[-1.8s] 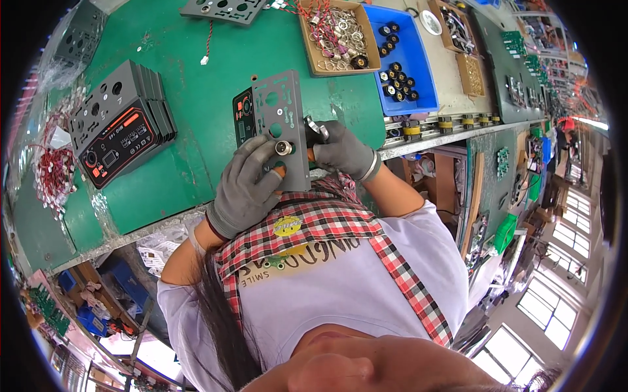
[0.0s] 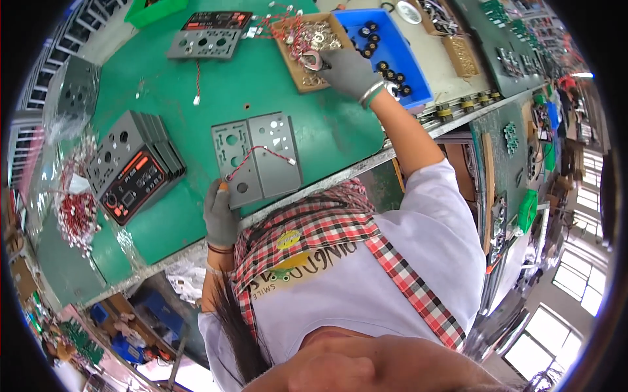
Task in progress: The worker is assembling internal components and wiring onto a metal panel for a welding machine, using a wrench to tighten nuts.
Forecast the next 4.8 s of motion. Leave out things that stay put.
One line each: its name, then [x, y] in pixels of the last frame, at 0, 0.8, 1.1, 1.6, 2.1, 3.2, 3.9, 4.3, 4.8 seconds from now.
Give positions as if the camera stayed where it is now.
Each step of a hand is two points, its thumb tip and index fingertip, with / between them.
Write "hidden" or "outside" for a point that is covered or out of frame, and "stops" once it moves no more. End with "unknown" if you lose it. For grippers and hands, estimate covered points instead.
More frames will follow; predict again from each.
gray bent metal panel: [256, 157] [252, 143] [248, 142] [236, 133] [227, 118] [232, 118] [233, 122] [234, 124] [229, 123]
silver open-end wrench: [351, 73] [343, 72] [356, 60] [346, 106] [312, 130] [318, 121] [322, 124] [316, 128] [339, 124]
metal socket with red-black wire: [250, 151] [244, 137] [240, 134] [230, 123] [228, 114] [241, 116] [233, 106] [242, 112] [231, 112]
silver hex nut: hidden hidden [317, 56] [320, 80] [282, 117] [277, 107] [283, 100] [283, 101] [304, 109]
left hand: [231, 199]/[228, 184] [238, 186]/[228, 178] [237, 185]/[226, 176] [222, 185]/[212, 181] [211, 170]/[205, 156] [218, 156]/[211, 148] [218, 163]/[215, 155] [220, 166]/[218, 154] [222, 172]/[214, 161]
right hand: [310, 75]/[313, 65] [313, 80]/[313, 70] [322, 58]/[314, 52] [331, 80]/[313, 73] [282, 127]/[284, 117] [277, 112]/[274, 107] [289, 100]/[282, 99] [291, 106]/[289, 88] [306, 112]/[306, 103]

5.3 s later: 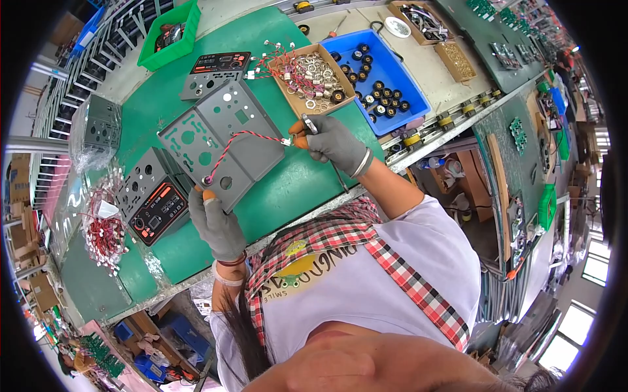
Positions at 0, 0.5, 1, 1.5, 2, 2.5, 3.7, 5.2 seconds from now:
gray bent metal panel: [222, 145] [247, 148] [272, 158] [242, 164] [255, 163] [275, 155] [279, 162] [279, 159]
silver open-end wrench: [328, 154] [322, 143] [309, 154] [333, 139] [326, 143] stops
metal socket with red-black wire: [234, 135] [252, 133] [256, 147] [236, 158] [249, 157] [267, 179] [274, 185] [297, 196]
silver hex nut: [292, 139] [290, 124] [269, 141] [247, 156] [262, 154] [260, 181] hidden [254, 188]
left hand: [221, 202]/[213, 193] [234, 204]/[231, 191] [249, 208]/[248, 195] [237, 209]/[224, 204] [244, 208]/[236, 203] [268, 203]/[259, 195] [258, 206]/[257, 200] [258, 207]/[259, 200]
right hand: [296, 142]/[293, 135] [293, 137]/[289, 125] [280, 149]/[277, 131] [301, 140]/[300, 117] [285, 158]/[279, 144] [269, 189]/[258, 176] [274, 177]/[262, 163] [275, 201]/[262, 178]

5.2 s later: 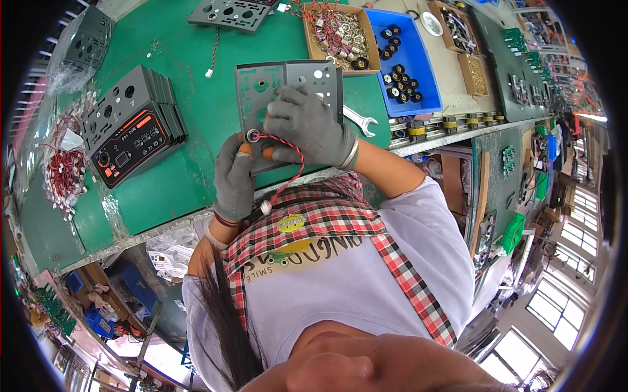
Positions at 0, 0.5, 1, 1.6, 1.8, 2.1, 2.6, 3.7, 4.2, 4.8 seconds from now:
gray bent metal panel: [286, 110] [282, 95] [285, 97] [281, 94] [280, 97] [285, 97] [287, 103] [287, 104] stops
metal socket with red-black wire: [298, 155] [254, 165] [250, 159] [253, 158] [252, 162] [281, 157] [289, 157] [289, 155] [289, 158] [301, 153]
left hand: [248, 158]/[252, 150] [242, 160]/[240, 143] [251, 138]/[250, 124] [240, 145]/[238, 140] [243, 150]/[238, 144] [248, 150]/[251, 138] [250, 153]/[249, 142] [252, 153]/[249, 136] [246, 152]/[247, 134] [244, 159]/[250, 149]
right hand: [274, 155]/[266, 125] [250, 139]/[248, 129] [248, 138]/[251, 126] [249, 142]/[246, 130] [245, 144]/[242, 131] [258, 149]/[252, 127] [263, 145]/[258, 122] [266, 145]/[259, 120] [265, 142]/[257, 121] [283, 155]/[269, 119]

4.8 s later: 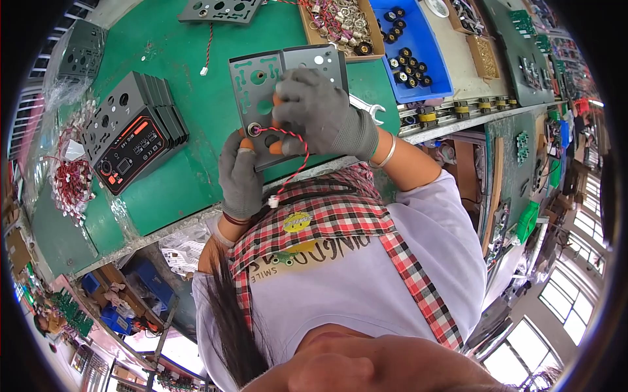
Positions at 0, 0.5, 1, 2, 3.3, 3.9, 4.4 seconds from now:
gray bent metal panel: [285, 100] [287, 99] [248, 116] [285, 126] [279, 124] [279, 106] outside
silver open-end wrench: [350, 101] [350, 101] [350, 101] [307, 105] [306, 126] [306, 129] [324, 116]
metal socket with red-black wire: [305, 147] [307, 150] [251, 159] [303, 158] [299, 159] [290, 152] [201, 13]
silver hex nut: [253, 129] [253, 127] [214, 146] [249, 140] [247, 140] [248, 129] hidden
left hand: [248, 155]/[252, 146] [253, 157]/[255, 149] [214, 163]/[212, 152] [248, 155]/[251, 143] [245, 153]/[249, 143] [244, 141]/[247, 137] [162, 31]/[150, 28]
right hand: [287, 151]/[269, 115] [279, 149]/[272, 118] [338, 83]/[342, 68] [272, 129]/[277, 119] [271, 135]/[280, 130] [272, 125]/[277, 121] [297, 119]/[292, 100]

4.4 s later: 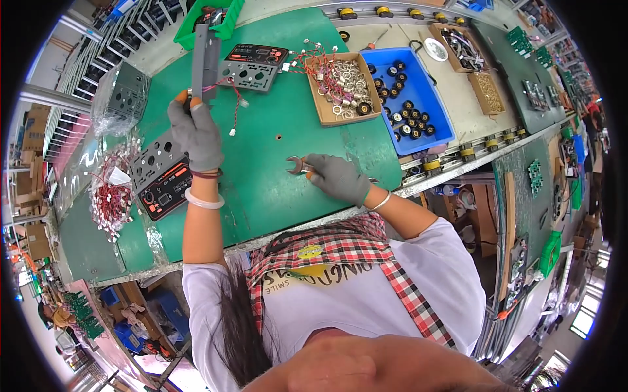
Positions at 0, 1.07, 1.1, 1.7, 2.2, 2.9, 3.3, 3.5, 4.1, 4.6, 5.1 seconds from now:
gray bent metal panel: [204, 64] [225, 63] [228, 64] stops
silver open-end wrench: [332, 172] [322, 174] [324, 174] [320, 163] stops
metal socket with red-black wire: [226, 86] [206, 55] [208, 51] [215, 85] stops
gray bent metal panel: [165, 176] [165, 176] [165, 176] [163, 173] [154, 175] [290, 212] [291, 213] [292, 214] [291, 212] [291, 213] [289, 218]
metal socket with red-black wire: hidden hidden hidden hidden hidden [302, 155] [315, 167] [306, 171] [306, 166] [317, 170] [268, 215]
left hand: [197, 100]/[187, 95] [221, 80]/[224, 82] [232, 81]/[230, 83] [190, 154]/[164, 149] [179, 162]/[160, 159] [273, 234]/[270, 227] [276, 235]/[273, 226] [277, 237]/[274, 228] [277, 236]/[273, 226] [276, 236]/[273, 225] [275, 235]/[272, 220]
right hand: [310, 176]/[305, 159] [301, 184]/[296, 168] [302, 183]/[297, 168] [302, 161]/[298, 150] [324, 82]/[323, 73] [351, 135]/[338, 127] [378, 174]/[354, 150] [380, 176]/[355, 147] [366, 165]/[352, 153] [379, 162]/[365, 153] [301, 199]/[292, 198]

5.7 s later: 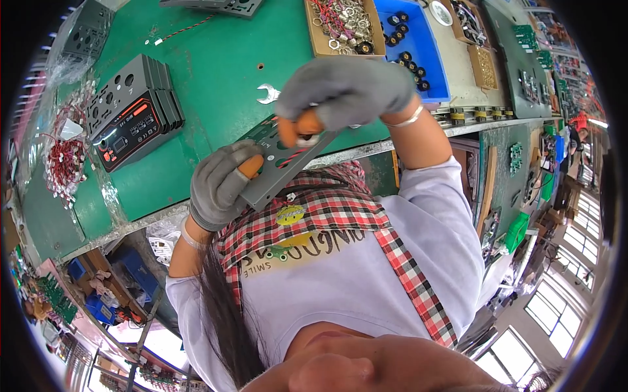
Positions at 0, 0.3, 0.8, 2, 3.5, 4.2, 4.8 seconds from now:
gray bent metal panel: [278, 157] [263, 166] [254, 131] [257, 123] [258, 133] [254, 100] [243, 82]
metal socket with red-black wire: [296, 152] [274, 162] [271, 160] [276, 143] [220, 144] [243, 89] [240, 73]
left hand: [253, 181]/[259, 158] [252, 181]/[255, 160] [249, 170]/[250, 161] [255, 165]/[258, 150] [207, 149]/[225, 130] [199, 123]/[217, 109] [216, 129]/[213, 121]
right hand: [305, 131]/[294, 137] [279, 150]/[266, 144] [290, 167]/[272, 147] [283, 155]/[284, 132] [238, 148]/[237, 136] [319, 23]/[320, 20] [298, 92]/[296, 84]

